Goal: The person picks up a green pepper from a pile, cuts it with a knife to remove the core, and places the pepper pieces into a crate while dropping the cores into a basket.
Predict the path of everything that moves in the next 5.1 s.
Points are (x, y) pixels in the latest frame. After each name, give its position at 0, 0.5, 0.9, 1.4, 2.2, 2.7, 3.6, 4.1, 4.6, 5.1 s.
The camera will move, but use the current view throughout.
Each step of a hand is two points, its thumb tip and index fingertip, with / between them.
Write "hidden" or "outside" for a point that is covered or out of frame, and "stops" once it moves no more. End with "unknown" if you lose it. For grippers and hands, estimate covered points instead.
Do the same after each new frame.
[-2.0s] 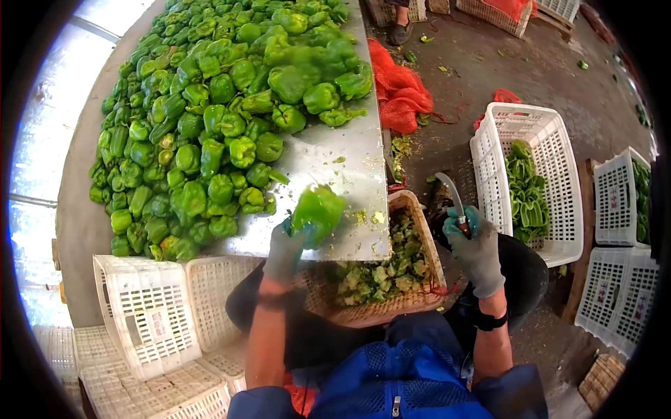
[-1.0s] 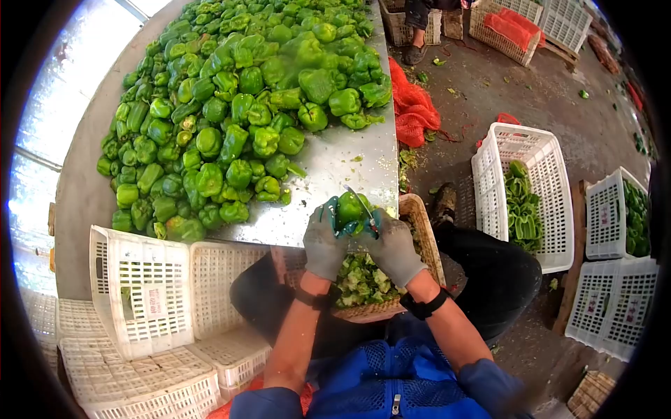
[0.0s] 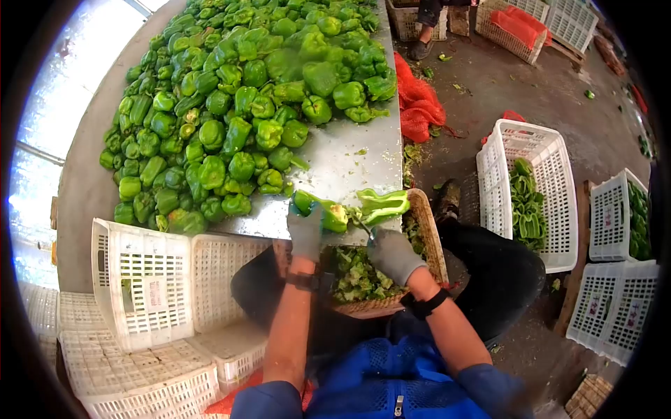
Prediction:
curved knife: (362, 225) (363, 209) (336, 209) (373, 212) (435, 223) (359, 270) (379, 261) (389, 275) (391, 212) (407, 217)
long green pepper: (323, 212) (298, 227) (314, 233) (338, 248) (321, 263) (346, 268) (353, 268) (347, 261) (338, 242) (374, 247)
left hand: (316, 200)/(306, 191) (292, 229)/(286, 220) (324, 241)/(298, 216) (345, 259)/(325, 233) (302, 272)/(304, 238) (339, 275)/(341, 243) (359, 278)/(358, 265) (316, 255)/(336, 246) (293, 261)/(304, 244) (314, 258)/(316, 248)
right hand: (376, 244)/(372, 237) (363, 223)/(361, 221) (331, 227)/(343, 214) (359, 236)/(362, 223) (429, 245)/(416, 234) (370, 271)/(365, 261) (366, 288)/(368, 282) (386, 277)/(384, 259) (368, 245)/(369, 239) (393, 235)/(396, 231)

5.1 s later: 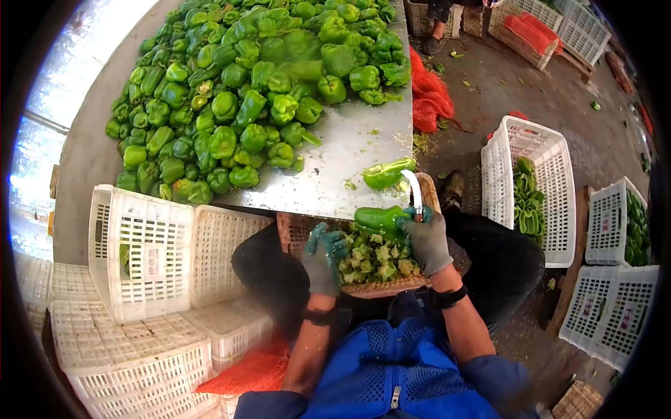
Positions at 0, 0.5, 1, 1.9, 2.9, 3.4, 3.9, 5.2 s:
curved knife: (416, 195) (407, 211) (386, 259) (419, 217) (576, 213) (569, 199) (431, 196) (418, 232)
long green pepper: (383, 222) (370, 240) (364, 208) (383, 240) (545, 204) hidden hidden hidden
long green pepper half: (388, 174) (388, 174) (388, 174) (388, 174) (403, 171) (384, 175) (404, 207) (382, 232)
left hand: (323, 230)/(324, 222) (341, 232)/(355, 226) (314, 229)/(328, 214) (330, 236)/(333, 225) (390, 190)/(380, 164) (371, 187)/(376, 177) (391, 224)/(398, 214) (377, 237)/(377, 217)
right hand: (403, 212)/(405, 209) (393, 234)/(394, 230) (387, 245)/(386, 238) (403, 242)/(399, 241) (564, 215)/(563, 220) (551, 210)/(556, 205) (414, 219)/(410, 213) (412, 247)/(417, 240)

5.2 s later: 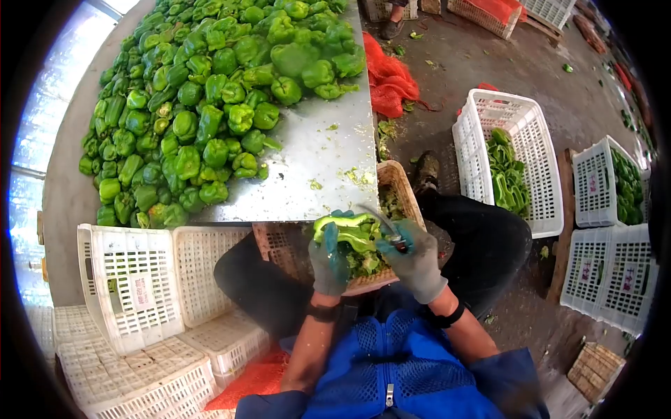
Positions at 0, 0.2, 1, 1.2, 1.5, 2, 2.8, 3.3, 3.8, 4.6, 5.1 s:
curved knife: (386, 225) (362, 241) (390, 226) (361, 236) (407, 195) (364, 215) (353, 227) (386, 200) (526, 159) (480, 146) (377, 82)
long green pepper half: (347, 230) (354, 232) (351, 238) (351, 236) (357, 240) (338, 225) (354, 193) (369, 211) hidden hidden hidden
curled green pepper: (348, 64) (348, 64) (348, 64) (348, 64) (348, 64) (348, 64) (348, 64) (348, 64) (348, 64) (358, 65) (353, 104)
round green pepper with stem: (318, 73) (318, 73) (318, 73) (318, 73) (318, 73) (318, 73) (318, 73) (318, 73) (318, 73) (327, 74) (333, 75)
left hand: (346, 234)/(343, 215) (353, 247)/(347, 222) (340, 232)/(347, 220) (353, 246)/(352, 226) (342, 245)/(341, 224) (325, 225)/(333, 216) (291, 220)/(291, 210) (290, 209)/(284, 195) (324, 116)/(317, 96) (358, 46)/(342, 26) (349, 93)/(333, 59)
right hand: (382, 241)/(387, 233) (368, 247)/(367, 235) (386, 240)/(391, 228) (371, 246)/(375, 226) (396, 213)/(401, 208) (357, 242)/(357, 224) (377, 226)/(372, 211) (392, 216)/(394, 210) (522, 172)/(532, 164) (476, 155)/(479, 158) (365, 95)/(376, 94)

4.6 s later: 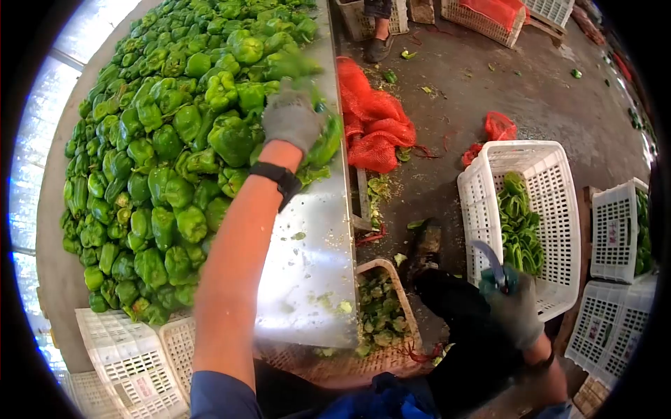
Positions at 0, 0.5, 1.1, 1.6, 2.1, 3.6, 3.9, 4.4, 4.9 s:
curved knife: (493, 264) (352, 170) (334, 231) (291, 341) (300, 307) (316, 327) (303, 321) (314, 324) (313, 323)
large blocky green pepper: (233, 139) (233, 139) (244, 272) (281, 336) (301, 320) (298, 299) (301, 300) (305, 300) (285, 295)
curled green pepper: (324, 141) (314, 226) (267, 299) stops
round green pepper with stem: (283, 160) (291, 160) (258, 208) stops
left hand: (324, 106)/(299, 75) (313, 196)/(281, 149) (211, 290)/(219, 267) (272, 367)/(236, 326) (284, 350)/(275, 326) (311, 333)/(269, 306) (310, 328)/(269, 302) (309, 332)/(268, 302) (292, 325)/(255, 292)
right hand: (486, 280)/(489, 280) (336, 197)/(352, 188) (322, 253)/(332, 247) (285, 365)/(289, 352) (297, 327)/(312, 319) (321, 346)/(321, 333) (307, 338)/(310, 313) (319, 326)/(325, 316) (296, 340)/(306, 330)

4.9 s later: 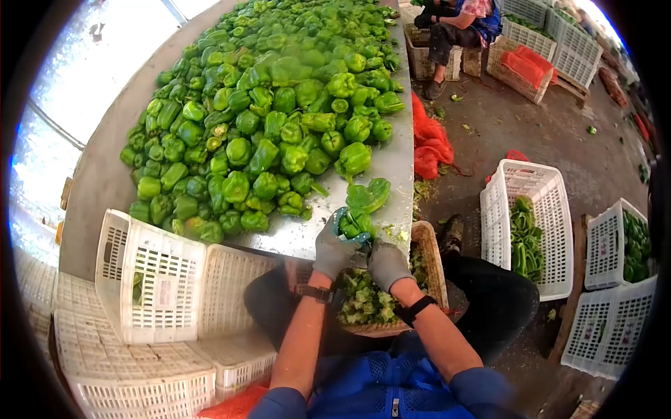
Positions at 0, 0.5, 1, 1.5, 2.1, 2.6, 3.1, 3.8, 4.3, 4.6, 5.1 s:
curved knife: (378, 244) (381, 237) (360, 233) (357, 254) (377, 264) (363, 290) (402, 280) (413, 270) (391, 270) (422, 253) (421, 256)
large blocky green pepper: (356, 224) (329, 239) (337, 259) (353, 279) (367, 278) (375, 274) (373, 277) (378, 277) (379, 278) (388, 281) (400, 272)
left hand: (368, 233)/(344, 206) (331, 236)/(323, 222) (316, 255)/(324, 237) (345, 271)/(351, 250) (367, 277)/(361, 253) (356, 271)/(372, 264) (369, 278)/(365, 260) (369, 287)/(364, 263) (371, 276)/(369, 260) (380, 282)/(375, 263) (399, 288)/(395, 264)
right hand: (366, 249)/(371, 247) (375, 245)/(376, 250) (360, 247)/(370, 240) (365, 271)/(373, 265) (374, 280)/(377, 280) (369, 296)/(375, 285) (397, 296)/(400, 287) (401, 291)/(401, 283) (398, 282)/(406, 275) (411, 272)/(416, 273) (409, 272)/(404, 272)

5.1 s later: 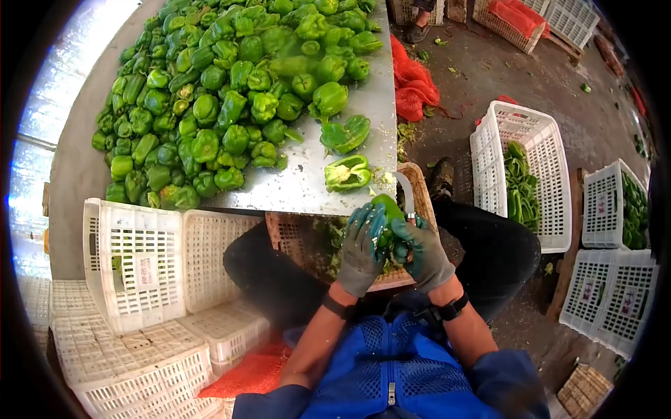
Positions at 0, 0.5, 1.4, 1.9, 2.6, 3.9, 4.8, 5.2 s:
curved knife: (409, 199) (415, 181) (396, 216) (383, 205) (424, 167) (367, 168) (381, 196) (381, 202)
large blocky green pepper: (386, 218) (393, 207) (387, 248) (378, 199) hidden hidden hidden hidden
blocky green pepper half: (347, 173) (347, 173) (347, 173) (349, 173) (344, 181) (343, 205) (366, 225) (362, 247)
left hand: (387, 237)/(380, 210) (366, 235)/(356, 212) (377, 246)/(378, 227) (329, 187)/(317, 164) (341, 195)/(333, 179) (334, 214)/(330, 203) (368, 233)/(365, 215) (363, 244)/(368, 229)
right hand: (396, 218)/(391, 218) (404, 200)/(400, 201) (394, 254)/(387, 235) (384, 217)/(389, 207) (414, 181)/(422, 165) (357, 187)/(358, 187) (376, 218)/(376, 211) (383, 226)/(375, 219)

